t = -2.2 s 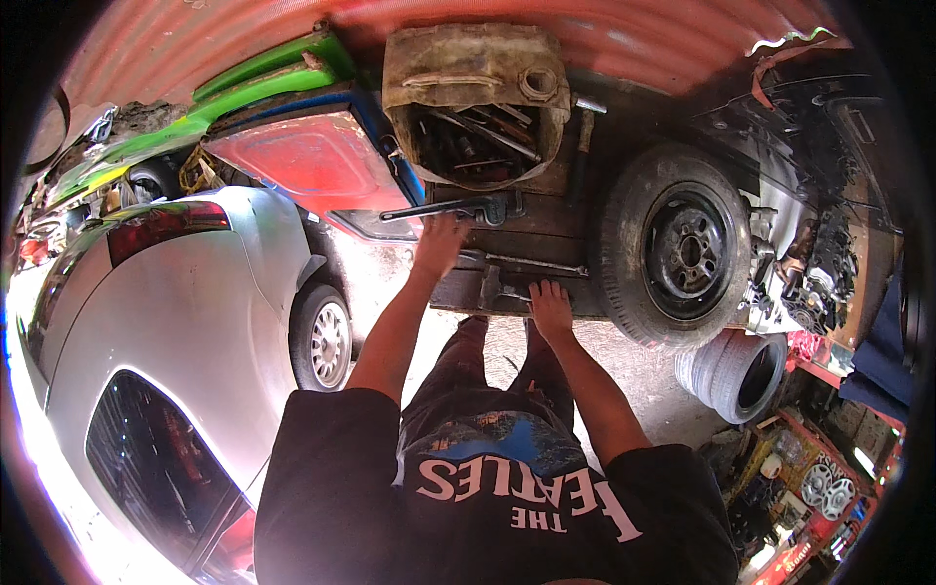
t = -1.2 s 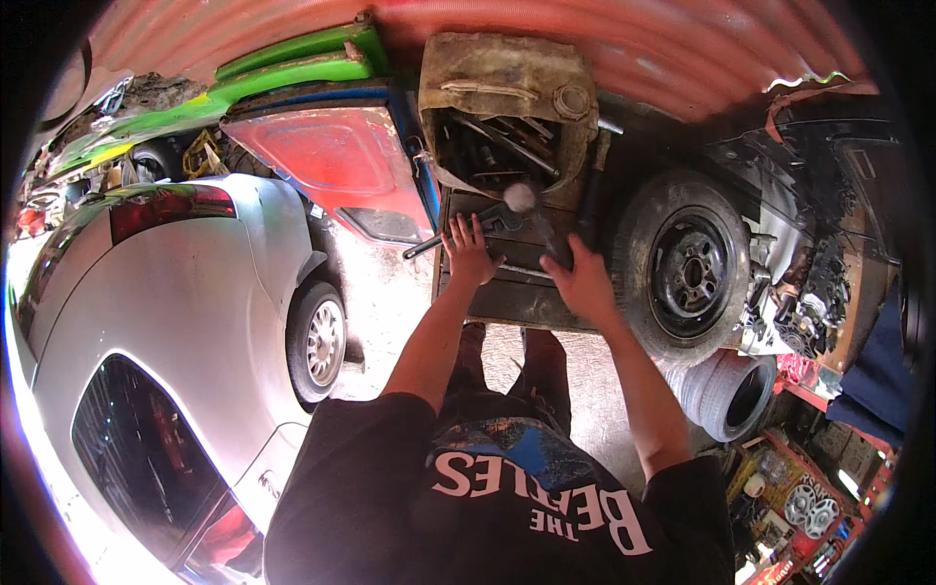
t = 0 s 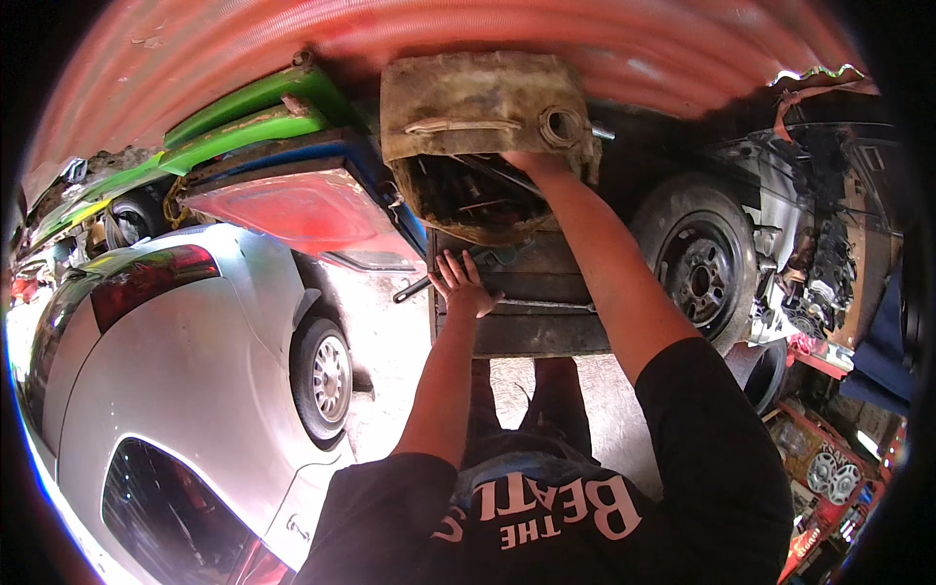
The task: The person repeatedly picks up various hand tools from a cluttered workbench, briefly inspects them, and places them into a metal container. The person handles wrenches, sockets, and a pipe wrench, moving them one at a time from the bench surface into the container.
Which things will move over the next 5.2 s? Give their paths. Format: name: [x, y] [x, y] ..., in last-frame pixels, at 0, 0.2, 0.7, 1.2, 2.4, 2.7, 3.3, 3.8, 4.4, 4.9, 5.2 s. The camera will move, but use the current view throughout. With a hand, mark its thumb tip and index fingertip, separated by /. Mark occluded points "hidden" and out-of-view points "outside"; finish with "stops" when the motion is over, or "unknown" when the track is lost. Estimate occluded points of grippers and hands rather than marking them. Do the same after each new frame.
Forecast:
long wooden-handled hammer with black grip: [594, 170] [594, 170] [594, 170] [594, 170] [571, 211] [579, 217] [607, 297] [509, 171] [485, 156] [490, 155] [497, 167]
left hand: [502, 295]/[459, 252] [506, 295]/[464, 250] [504, 294]/[462, 249] [486, 283]/[463, 246] [416, 360]/[405, 332] [436, 301]/[417, 274] [443, 198]/[413, 193] [440, 202]/[417, 196] [444, 206]/[413, 199] [438, 204]/[413, 197] [430, 207]/[408, 202]
right hand: [489, 130]/[499, 97] [490, 132]/[498, 109] [497, 139]/[507, 119] [565, 301]/[565, 286] [559, 233]/[579, 222] [564, 230]/[580, 226] [601, 310]/[609, 297] [512, 193]/[528, 172] [487, 167]/[501, 141] [477, 148]/[491, 116] [479, 157]/[490, 121]

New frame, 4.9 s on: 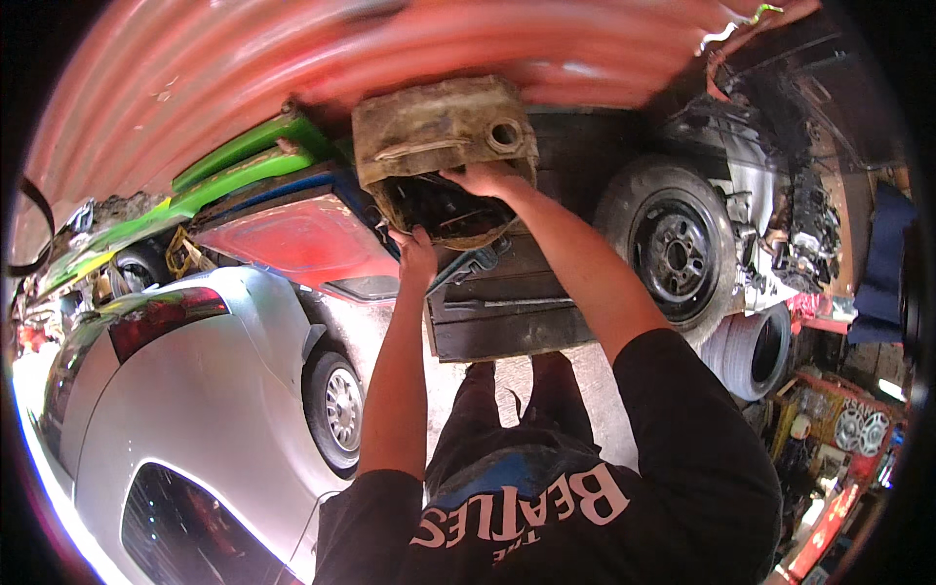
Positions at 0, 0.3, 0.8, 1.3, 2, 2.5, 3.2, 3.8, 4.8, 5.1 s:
large blue-green pipe wrench: [458, 268] [458, 268] [458, 268] [458, 268] [448, 275] [475, 267] [496, 282] [537, 282] [532, 296] [519, 287]
left hand: [417, 226]/[394, 224] [410, 230]/[391, 229] [411, 226]/[396, 226] [457, 305]/[455, 288] [406, 358]/[396, 361] [418, 358]/[408, 356] [432, 327]/[418, 305] [509, 329]/[505, 323] [506, 343]/[501, 327] [496, 341]/[496, 328]
right hand: [443, 170]/[451, 140] [447, 179]/[452, 146] [483, 206]/[485, 180] [546, 321]/[552, 309] [464, 281]/[452, 256] [501, 286]/[494, 257] [522, 283]/[501, 269] [581, 290]/[591, 262] [560, 295]/[548, 274] [539, 293]/[549, 265]

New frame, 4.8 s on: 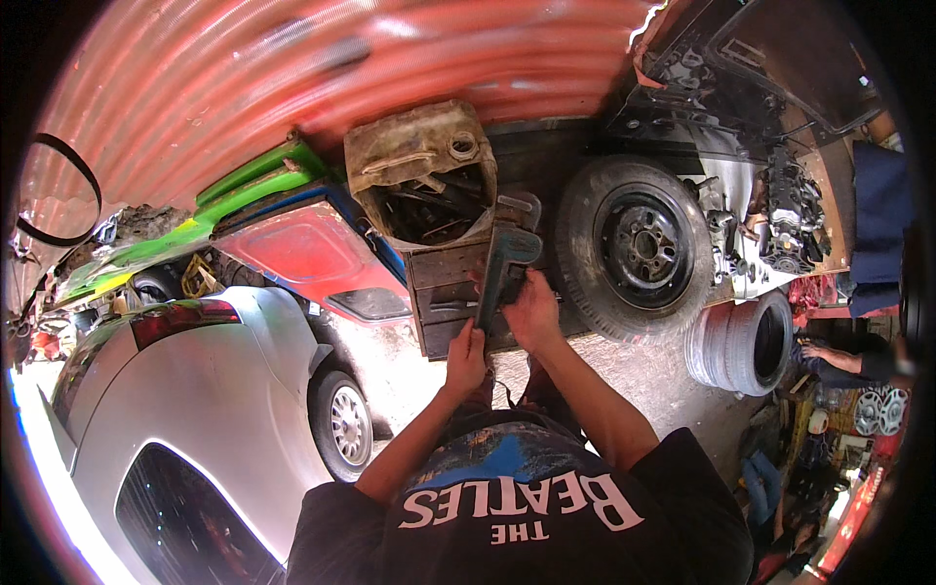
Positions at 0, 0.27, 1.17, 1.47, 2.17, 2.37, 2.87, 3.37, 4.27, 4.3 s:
large blue-green pipe wrench: [493, 278] [483, 273] [464, 269] [466, 269] [456, 267] [456, 267] [455, 267] [456, 268] [454, 273] [454, 275]
left hand: [479, 328]/[476, 317] [470, 328]/[473, 320] [457, 327]/[460, 315] [461, 325]/[469, 319] [453, 324]/[462, 320] [453, 323]/[460, 315] [453, 321]/[466, 321] [452, 323]/[464, 321] [451, 330]/[462, 327] [452, 331]/[462, 328]
right hand: [514, 272]/[505, 257] [496, 272]/[508, 251] [495, 259]/[490, 256] [496, 258]/[485, 257] [489, 255]/[481, 256] [483, 255]/[476, 253] [494, 251]/[483, 252] [483, 253]/[471, 256] stops

